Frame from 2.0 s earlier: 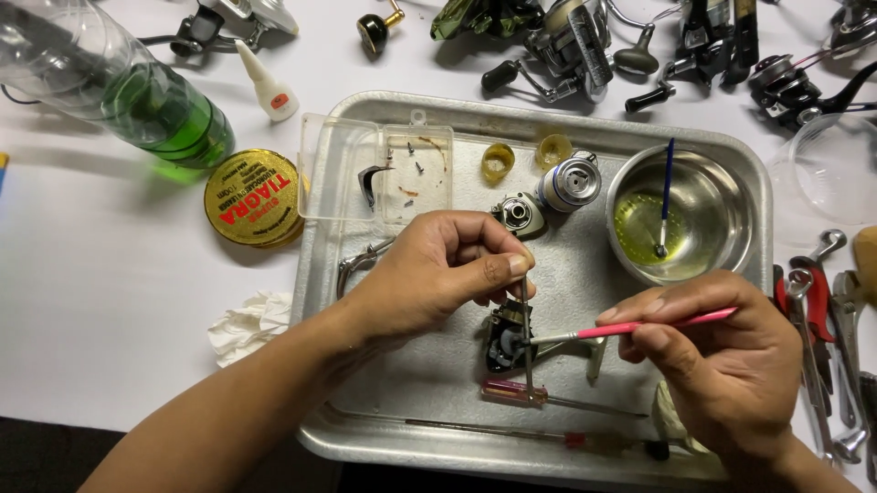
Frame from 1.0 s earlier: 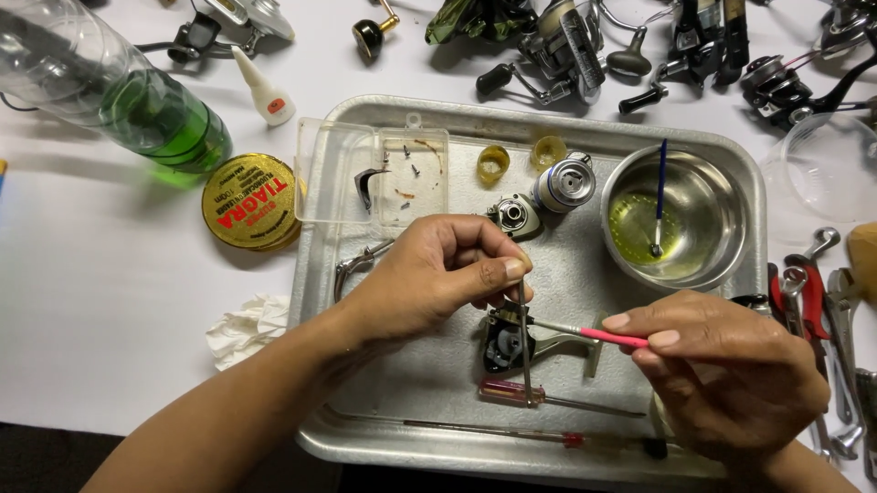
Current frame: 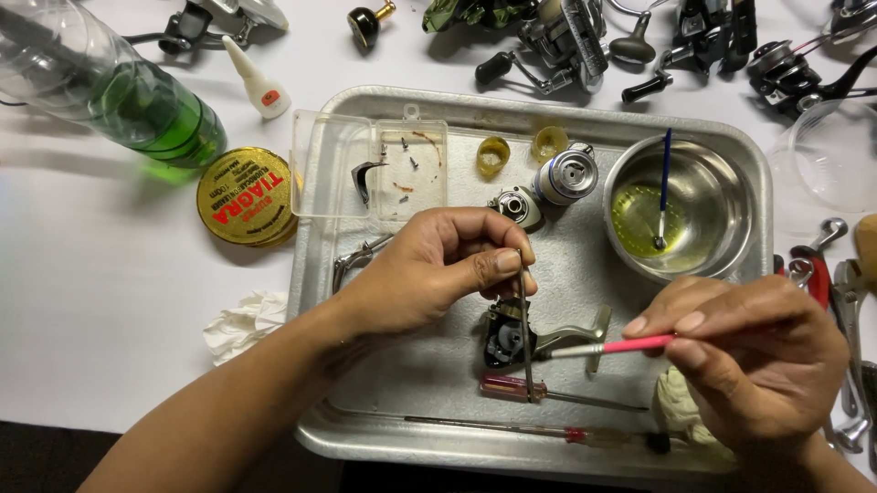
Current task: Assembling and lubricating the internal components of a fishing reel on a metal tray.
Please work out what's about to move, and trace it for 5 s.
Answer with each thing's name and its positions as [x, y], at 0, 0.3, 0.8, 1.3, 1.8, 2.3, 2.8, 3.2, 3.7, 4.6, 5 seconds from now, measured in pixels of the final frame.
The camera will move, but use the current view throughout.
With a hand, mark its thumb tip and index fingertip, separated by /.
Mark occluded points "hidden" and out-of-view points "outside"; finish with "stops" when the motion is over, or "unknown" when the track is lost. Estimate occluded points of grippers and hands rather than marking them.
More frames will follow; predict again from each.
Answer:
pink-handled paintbrush: [636, 345] [629, 326] [633, 355] [628, 326] [628, 323] [644, 362] [666, 324] [663, 328] [653, 332] [643, 328] [657, 313]
thin metal reel shaft: [526, 326] [527, 331] [526, 334] [527, 333] [527, 335] [524, 313] [522, 295] [534, 289] [536, 308] [534, 325] [531, 325]
left hand: [518, 260]/[528, 257] [520, 264]/[531, 264] [522, 267]/[532, 267] [522, 264]/[531, 264] [524, 267]/[532, 267] [511, 240]/[522, 240] [507, 233]/[516, 231] [508, 234]/[518, 231] [512, 243]/[524, 243] [517, 253]/[531, 254] [516, 248]/[531, 252]
right hand: [669, 350]/[689, 333] [664, 341]/[688, 324] [657, 359]/[674, 343] [657, 344]/[682, 325] [655, 342]/[682, 329] [669, 359]/[683, 343] [698, 324]/[717, 309] [690, 329]/[712, 315] [668, 331]/[692, 319] [670, 350]/[693, 336] [684, 328]/[703, 312]

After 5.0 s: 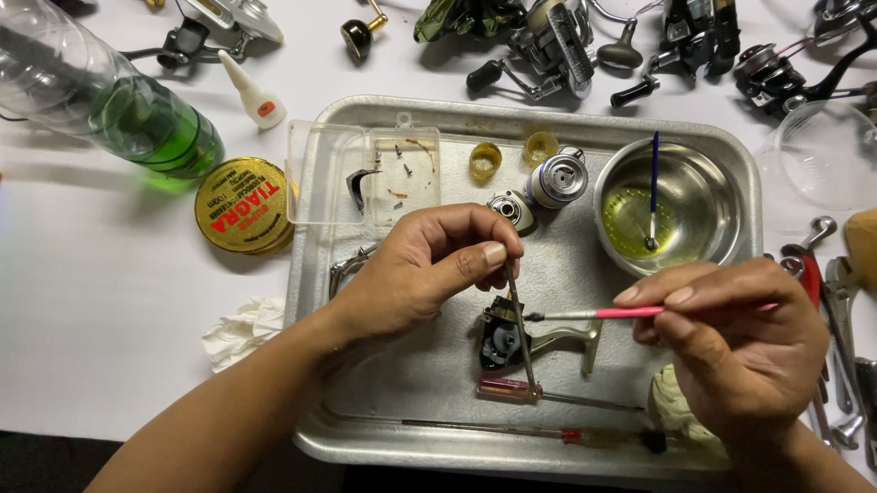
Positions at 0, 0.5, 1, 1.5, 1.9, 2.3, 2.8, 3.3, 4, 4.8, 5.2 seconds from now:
pink-handled paintbrush: [644, 312] [638, 354] [638, 348] [617, 341] [623, 340] [634, 310] [612, 337] [613, 322] [611, 353] [616, 355] [616, 335]
right hand: [670, 326]/[688, 310] [668, 356]/[679, 339] [664, 357]/[675, 341] [646, 351]/[656, 332] [652, 347]/[658, 330] [689, 324]/[698, 314] [685, 358]/[684, 345] [678, 344]/[685, 334] [682, 369]/[674, 357] [682, 381]/[669, 369] [679, 368]/[672, 360]

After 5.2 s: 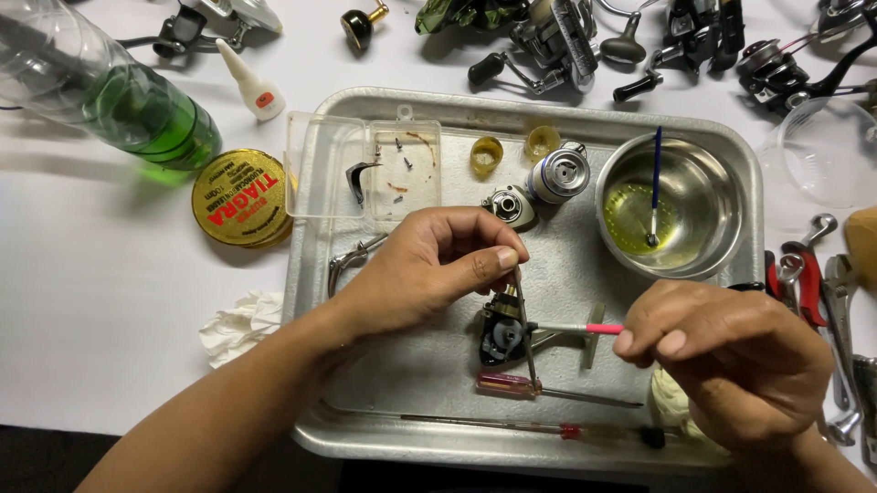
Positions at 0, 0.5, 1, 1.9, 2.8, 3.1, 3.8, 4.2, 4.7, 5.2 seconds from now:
pink-handled paintbrush: [618, 330] [621, 351] [627, 367] [641, 354] [619, 353] [621, 374] [671, 276] [789, 255] [345, 61] [410, 156]
thin metal reel shaft: [525, 323] [524, 315] [523, 308] [521, 323] [516, 325] [518, 325] [502, 317] [346, 208] [347, 232] [381, 234]
left hand: [514, 256]/[523, 259] [510, 248]/[519, 250] [508, 242]/[517, 246] [508, 249]/[524, 249] [510, 255]/[527, 255] [510, 254]/[526, 254] [497, 244]/[512, 244] [282, 111]/[307, 103] [310, 140]/[336, 134] [367, 155]/[386, 150]
right hand: [681, 363]/[674, 355] [686, 386]/[673, 376] [697, 400]/[681, 388] [719, 388]/[713, 371] [681, 380]/[674, 382] [682, 399]/[677, 404] [730, 318]/[764, 290] [871, 241]/outside [410, 105]/[379, 42] [396, 119]/[406, 124]

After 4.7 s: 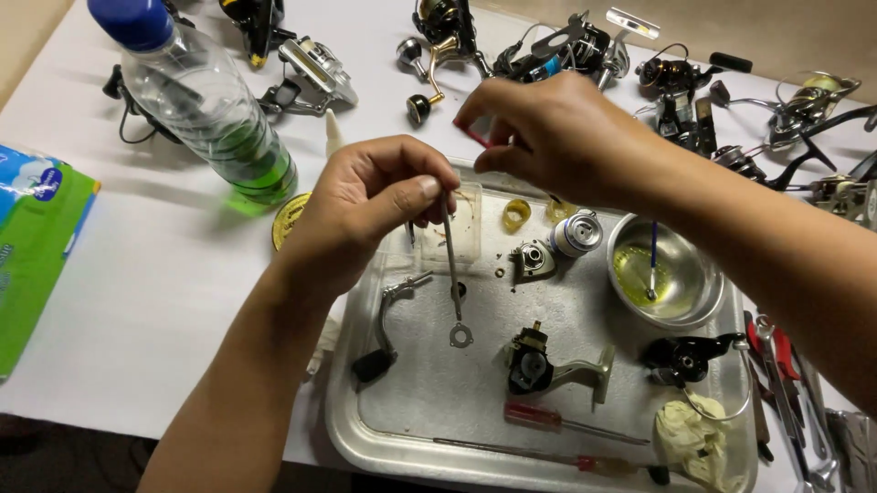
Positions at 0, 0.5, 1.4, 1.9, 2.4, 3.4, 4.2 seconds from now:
pink-handled paintbrush: [480, 140] [486, 206] [488, 194] stops
thin metal reel shaft: [451, 255] [466, 260] [486, 278] [495, 279] [502, 287] [513, 292] [516, 299]
open fishing reel body with gears: [529, 364] [529, 364] [529, 364] [529, 364] [522, 364] [519, 400] [521, 401]
left hand: [437, 187]/[452, 184] [463, 202]/[477, 199] [488, 224]/[497, 224] [491, 226]/[499, 225] [493, 230]/[501, 231] [505, 239]/[516, 238] [513, 248]/[524, 248]
right hand: [483, 169]/[469, 124] [456, 178]/[465, 182] [498, 213]/[489, 181] [590, 347]/[586, 336] [571, 362]/[563, 355] [574, 382]/[552, 369] [582, 385]/[554, 370]

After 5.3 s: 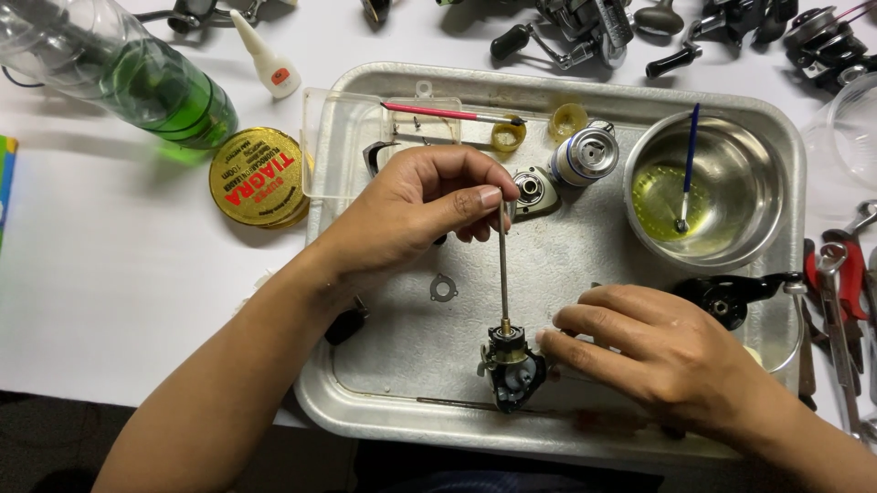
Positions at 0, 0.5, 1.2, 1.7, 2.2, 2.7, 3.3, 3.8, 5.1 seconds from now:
thin metal reel shaft: [503, 263] [503, 264] [506, 268] [511, 280] [513, 283] [520, 287] [528, 295] [529, 295] [532, 304]
open fishing reel body with gears: [514, 371] [517, 375] [519, 374] [523, 371] [524, 371] [547, 391] [563, 391] [564, 387] [559, 385]
left hand: [500, 195]/[515, 196] [500, 196]/[516, 197] [502, 206]/[516, 208] [507, 222]/[520, 221] [509, 224]/[523, 227] [510, 228]/[522, 230] [513, 236]/[523, 240] [513, 245]/[526, 247] [519, 264]/[532, 266]
right hand: [580, 351]/[547, 334] [580, 357]/[549, 338] [587, 359]/[551, 335] [590, 363]/[553, 332] [595, 359]/[554, 334] [599, 370]/[563, 354] [602, 368]/[576, 352] [607, 364]/[578, 352] [605, 360]/[573, 344]

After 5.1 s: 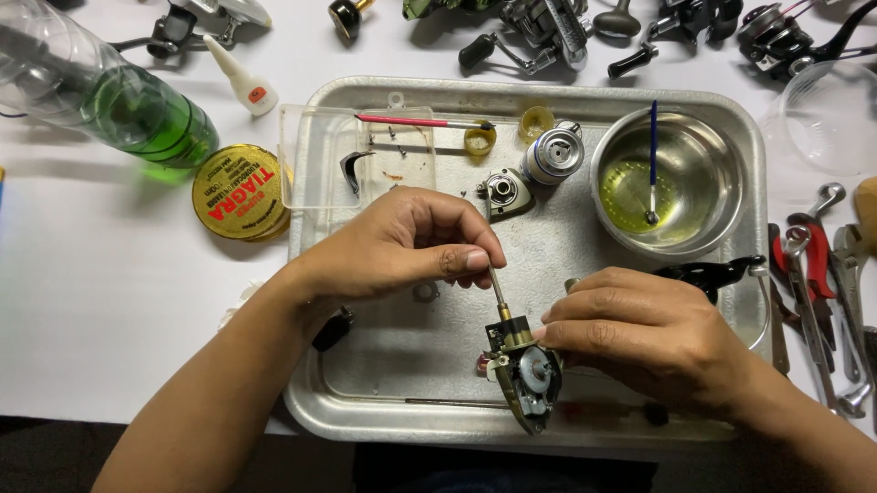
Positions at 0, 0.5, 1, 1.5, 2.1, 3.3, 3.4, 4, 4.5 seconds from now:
thin metal reel shaft: [500, 300] [496, 297] [496, 298] [494, 298] [494, 298] [493, 289] [496, 283] [535, 237] [512, 204]
open fishing reel body with gears: [525, 374] [515, 368] [516, 365] [511, 362] [508, 361] [507, 356] [508, 353] [532, 307] [513, 281]
left hand: [485, 262]/[500, 263] [486, 261]/[500, 263] [484, 258]/[501, 264] [485, 257]/[499, 265] [485, 255]/[499, 265] [482, 240]/[508, 202] [478, 230]/[496, 190] [488, 261]/[511, 244] [483, 265]/[486, 243]
right hand: [570, 348]/[541, 336] [577, 346]/[538, 326] [582, 344]/[538, 321] [581, 345]/[540, 321] [578, 345]/[538, 320] [578, 345]/[540, 320] [577, 342]/[541, 320] [597, 305]/[574, 280] [591, 264]/[561, 246]

